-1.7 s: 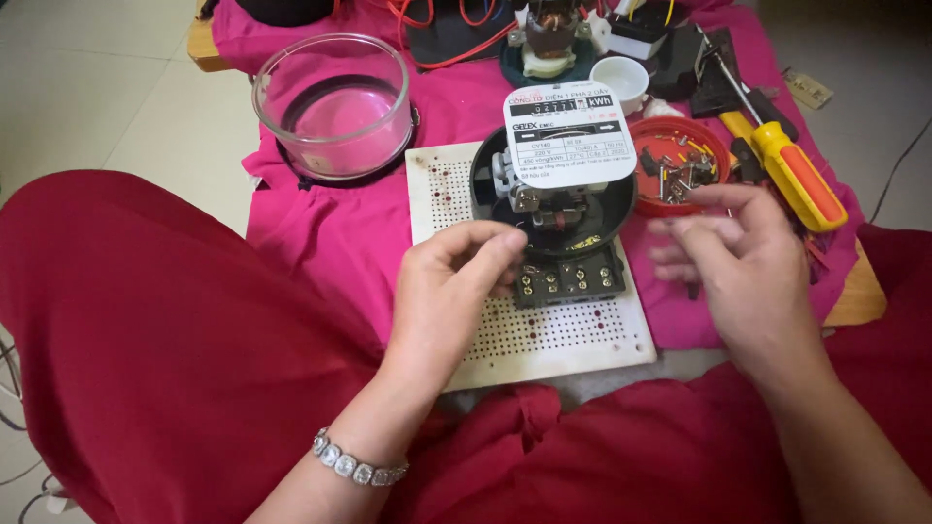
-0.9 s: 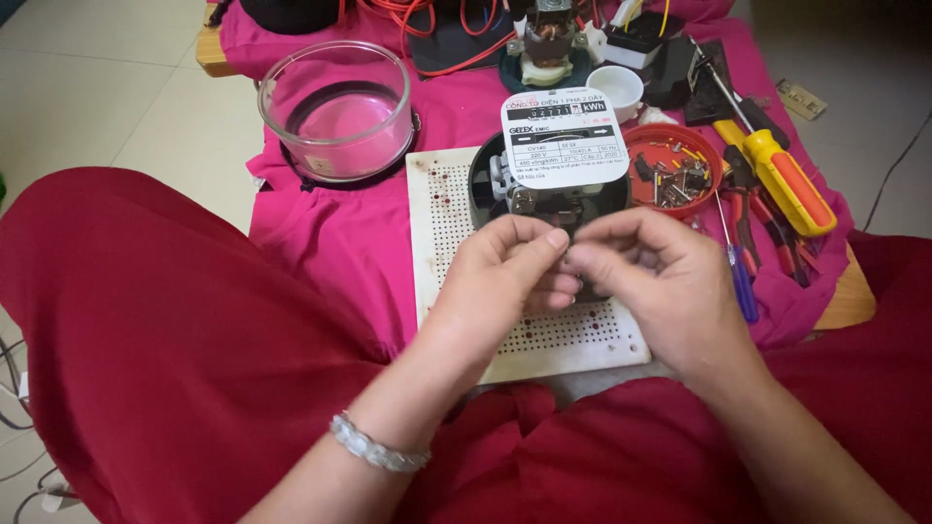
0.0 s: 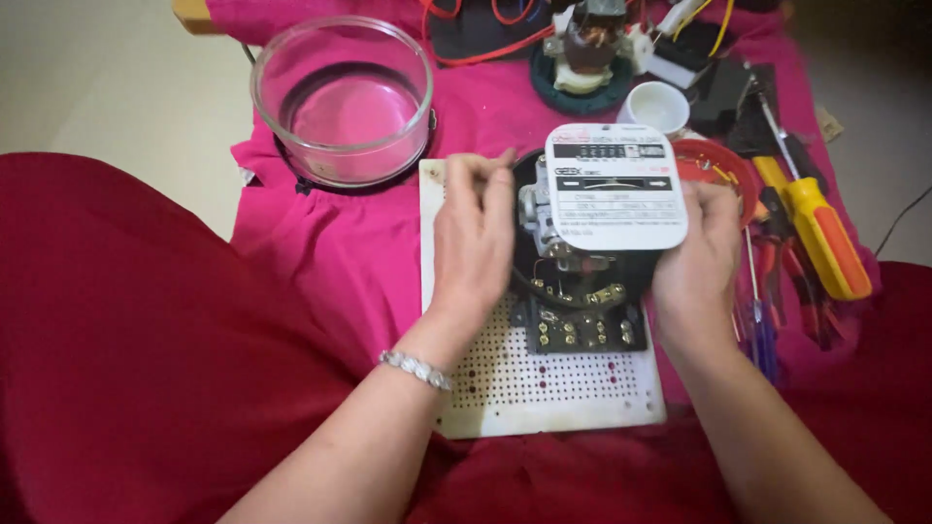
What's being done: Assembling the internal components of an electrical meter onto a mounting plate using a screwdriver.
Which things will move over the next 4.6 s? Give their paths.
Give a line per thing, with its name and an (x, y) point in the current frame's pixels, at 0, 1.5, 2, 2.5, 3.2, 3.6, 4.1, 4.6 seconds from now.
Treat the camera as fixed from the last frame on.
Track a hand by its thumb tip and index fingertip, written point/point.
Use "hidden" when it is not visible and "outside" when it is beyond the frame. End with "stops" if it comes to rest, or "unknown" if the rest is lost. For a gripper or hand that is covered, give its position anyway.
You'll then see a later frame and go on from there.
electrical meter: (597, 233) (601, 247) (604, 248) (606, 250) stops
left hand: (503, 170)/(499, 175) (520, 227)/(510, 225) (514, 223)/(510, 225) (517, 221)/(512, 224) (522, 219)/(517, 222) (524, 220)/(519, 220) (525, 219)/(521, 221) (517, 220)/(511, 219)
right hand: (688, 182)/(671, 193) (704, 283)/(697, 263) (665, 303)/(664, 287) (655, 307)/(658, 288) (656, 314)/(655, 297) (665, 325)/(659, 302) (655, 317)/(649, 305) (666, 321)/(656, 307)

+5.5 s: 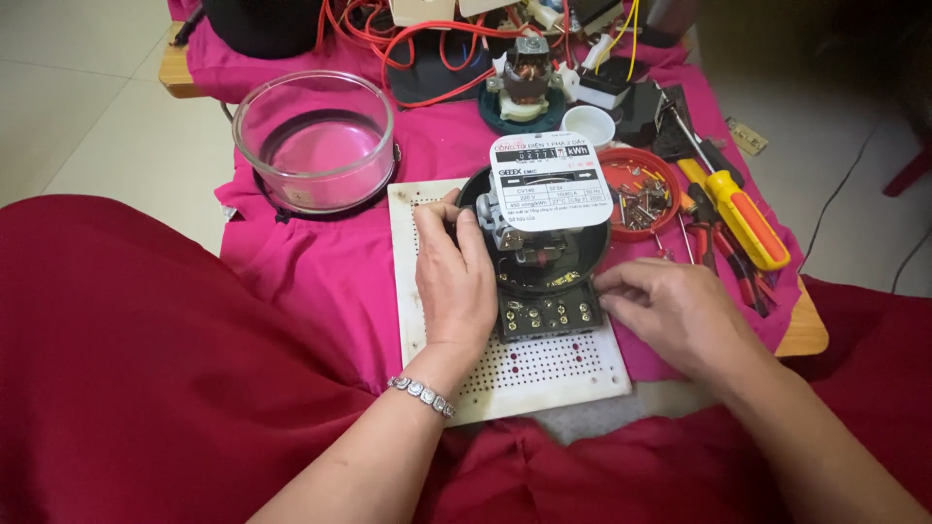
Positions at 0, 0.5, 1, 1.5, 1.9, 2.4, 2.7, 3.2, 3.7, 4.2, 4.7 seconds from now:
left hand: (466, 214)/(462, 217) (464, 214)/(461, 218) (463, 214)/(460, 217) (462, 214)/(459, 220) (462, 214)/(459, 220) (460, 215)/(457, 220) (456, 216)/(455, 215) (445, 287)/(434, 255) (463, 301)/(464, 296) (468, 304)/(469, 297) (472, 307)/(470, 303)

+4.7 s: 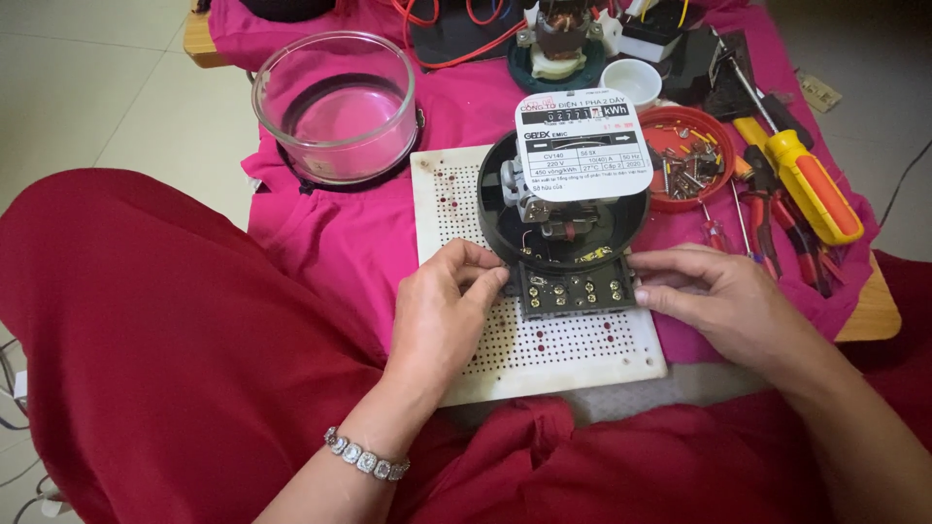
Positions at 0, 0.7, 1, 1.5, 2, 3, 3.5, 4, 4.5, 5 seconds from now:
screwdriver with translucent red handle: (714, 233) (714, 233) (714, 233) (714, 233) (714, 233) (714, 233) (714, 233) (714, 233) (730, 240) (769, 264)
left hand: (496, 280)/(495, 277) (501, 283)/(502, 276) (506, 290)/(502, 278) (509, 296)/(511, 282) (505, 295)/(504, 280) (504, 298)/(508, 285) (504, 303)/(507, 293) stops
right hand: (647, 300)/(633, 266) (645, 297)/(632, 266) (645, 299)/(634, 267) (647, 302)/(633, 266) (646, 299)/(634, 267) (643, 298)/(632, 268) (643, 297)/(632, 267) (690, 249)/(688, 236) (726, 257)/(741, 258) (764, 274)/(774, 288)

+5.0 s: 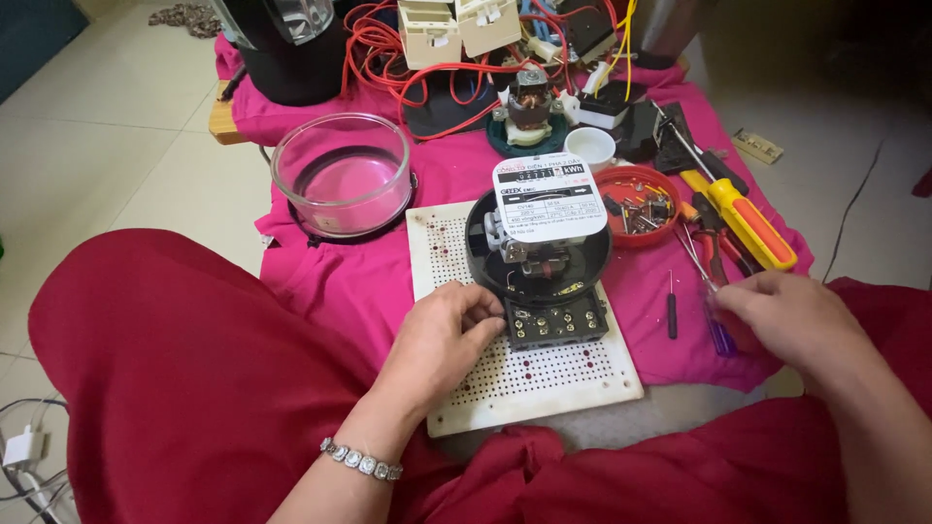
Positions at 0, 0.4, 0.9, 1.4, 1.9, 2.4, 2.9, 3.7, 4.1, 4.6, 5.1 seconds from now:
screwdriver with translucent red handle: (714, 288) (754, 280) (781, 206) (735, 200) (749, 157) (564, 200) (527, 213) (504, 200) (484, 199) (499, 196) (495, 204)
right hand: (717, 299)/(729, 312) (770, 265)/(747, 246) (764, 215)/(756, 200) (740, 175)/(744, 193) (693, 200)/(684, 184) (543, 253)/(537, 231) (518, 264)/(515, 254) (526, 206)/(513, 135) (490, 215)/(510, 184) (503, 217)/(511, 159) (506, 216)/(508, 172)

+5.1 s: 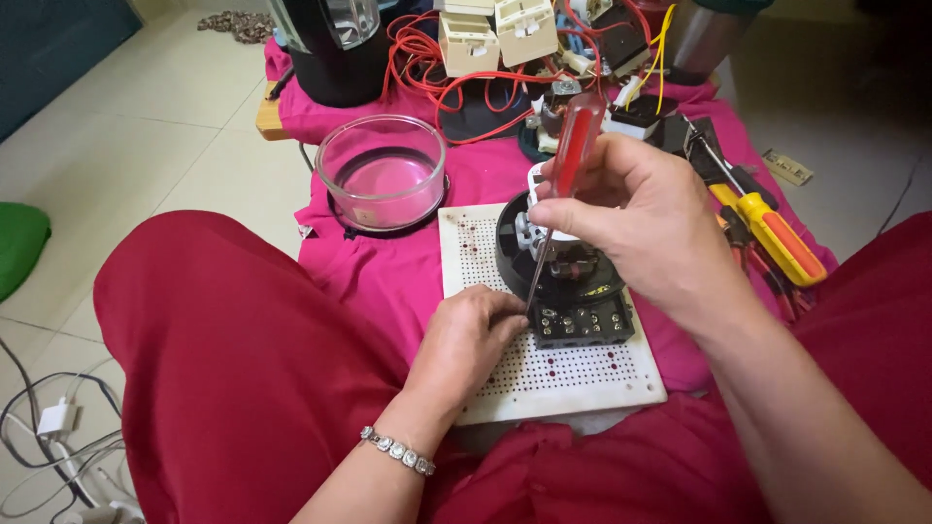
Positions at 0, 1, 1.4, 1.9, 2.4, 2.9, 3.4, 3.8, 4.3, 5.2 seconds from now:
screwdriver with translucent red handle: (561, 192) (561, 194) (561, 192) (568, 184) (576, 177) (559, 158) (560, 147) (581, 139) (554, 226) (558, 195)
left hand: (516, 329)/(521, 316) (546, 282)/(547, 267) (543, 281)/(551, 266) (544, 285)/(557, 272) (544, 286)/(560, 271) (541, 288)/(551, 265) (537, 286)/(553, 263) (540, 292)/(547, 262) (542, 292)/(552, 261) (535, 294)/(553, 271)
right hand: (544, 215)/(547, 174) (557, 231)/(541, 185) (551, 222)/(534, 189) (560, 210)/(518, 129) (562, 206)/(527, 103) (541, 181)/(533, 101) (510, 149)/(505, 121) (530, 94)/(509, 113) (533, 82)/(505, 73) (518, 129)/(471, 78)

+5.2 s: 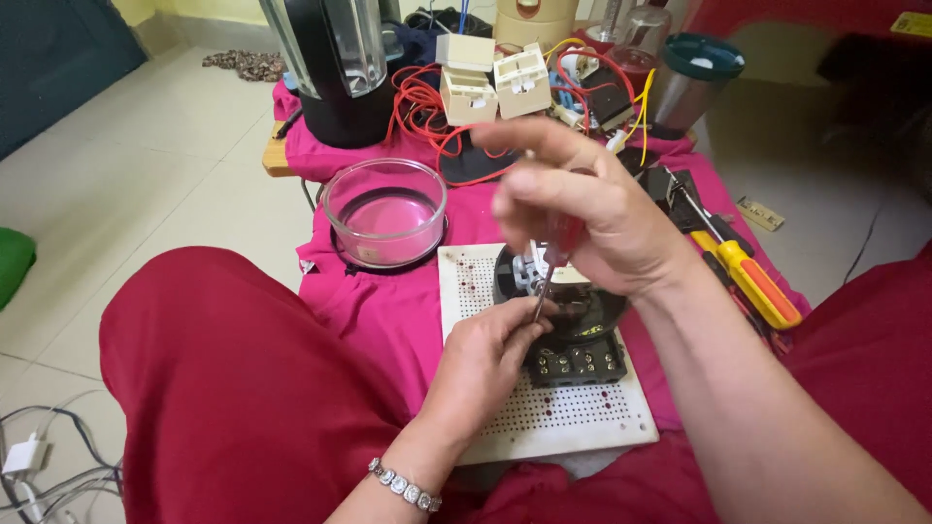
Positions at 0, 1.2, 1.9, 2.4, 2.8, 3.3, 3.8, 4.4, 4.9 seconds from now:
screwdriver with translucent red handle: (558, 245) (545, 251) (534, 306) (546, 252) (532, 238) (557, 180) (567, 176) (566, 190) (564, 192)
right hand: (522, 185)/(480, 138) (504, 162)/(462, 162) (501, 140)/(474, 164) (514, 146)/(463, 186) (466, 213)/(446, 117) (507, 137)/(494, 115) (529, 126)/(497, 144) (516, 152)/(494, 147) (527, 148)/(502, 138)

